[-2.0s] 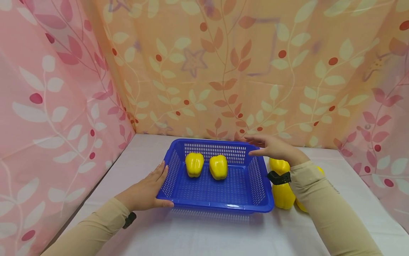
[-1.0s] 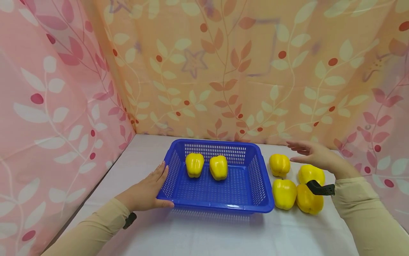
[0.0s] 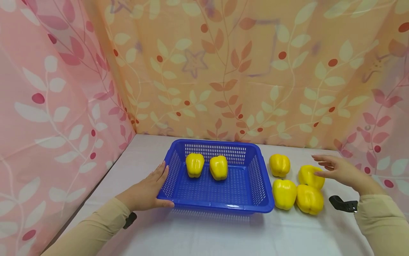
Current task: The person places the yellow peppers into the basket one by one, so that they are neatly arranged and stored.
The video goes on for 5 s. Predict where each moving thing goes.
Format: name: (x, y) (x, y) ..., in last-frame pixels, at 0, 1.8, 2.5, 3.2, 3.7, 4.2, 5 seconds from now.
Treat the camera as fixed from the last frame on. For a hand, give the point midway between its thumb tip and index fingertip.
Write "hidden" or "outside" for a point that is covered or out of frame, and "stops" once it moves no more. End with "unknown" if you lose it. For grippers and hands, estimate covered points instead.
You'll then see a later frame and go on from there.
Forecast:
yellow bell pepper: (311, 176) (311, 176) (311, 175) (315, 174) (317, 171) (314, 165) (296, 158)
right hand: (313, 166) (316, 178) (316, 177) (320, 175) (323, 170) (320, 164) (303, 157)

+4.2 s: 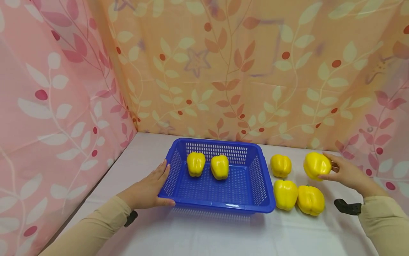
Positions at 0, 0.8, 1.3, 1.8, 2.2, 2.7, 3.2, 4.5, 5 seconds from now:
yellow bell pepper: (317, 166) (300, 159) (286, 155) (273, 154) (261, 155) (248, 157) (242, 158) (233, 163) (231, 164)
right hand: (322, 165) (305, 158) (290, 154) (276, 152) (263, 152) (248, 154) (244, 156) (233, 160) (233, 162)

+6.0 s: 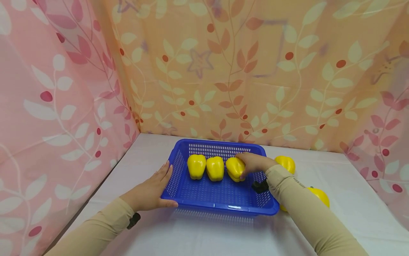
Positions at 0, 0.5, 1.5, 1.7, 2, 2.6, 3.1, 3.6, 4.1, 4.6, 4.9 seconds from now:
right hand: (237, 167) (236, 167) (239, 162) (241, 161) (243, 158) (252, 152) (266, 152) (281, 158) (292, 163) (302, 170) (307, 176)

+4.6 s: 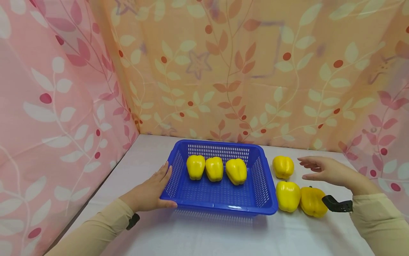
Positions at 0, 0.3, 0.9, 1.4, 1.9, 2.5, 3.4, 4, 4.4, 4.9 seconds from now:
yellow bell pepper: (313, 202) (313, 202) (313, 202) (313, 202) (313, 202) (314, 202) (315, 200) (316, 192) (312, 185) (300, 178)
right hand: (301, 170) (305, 176) (311, 187) (312, 192) (314, 197) (315, 201) (314, 200) (317, 192) (313, 184) (301, 178)

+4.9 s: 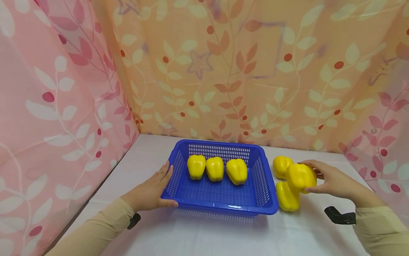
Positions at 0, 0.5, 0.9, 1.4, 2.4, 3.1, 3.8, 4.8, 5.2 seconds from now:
yellow bell pepper: (301, 178) (282, 171) (263, 167) (245, 167) (210, 172) (196, 181) (197, 188) (192, 190) (192, 190)
right hand: (301, 178) (283, 171) (263, 167) (245, 167) (209, 172) (194, 181) (194, 187) stops

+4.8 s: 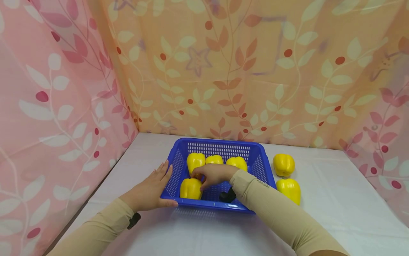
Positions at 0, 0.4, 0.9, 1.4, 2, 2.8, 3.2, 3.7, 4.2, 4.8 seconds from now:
right hand: (194, 186) (194, 184) (202, 172) (219, 166) (243, 163) (273, 165) (286, 171) (293, 181) (293, 186) (291, 189)

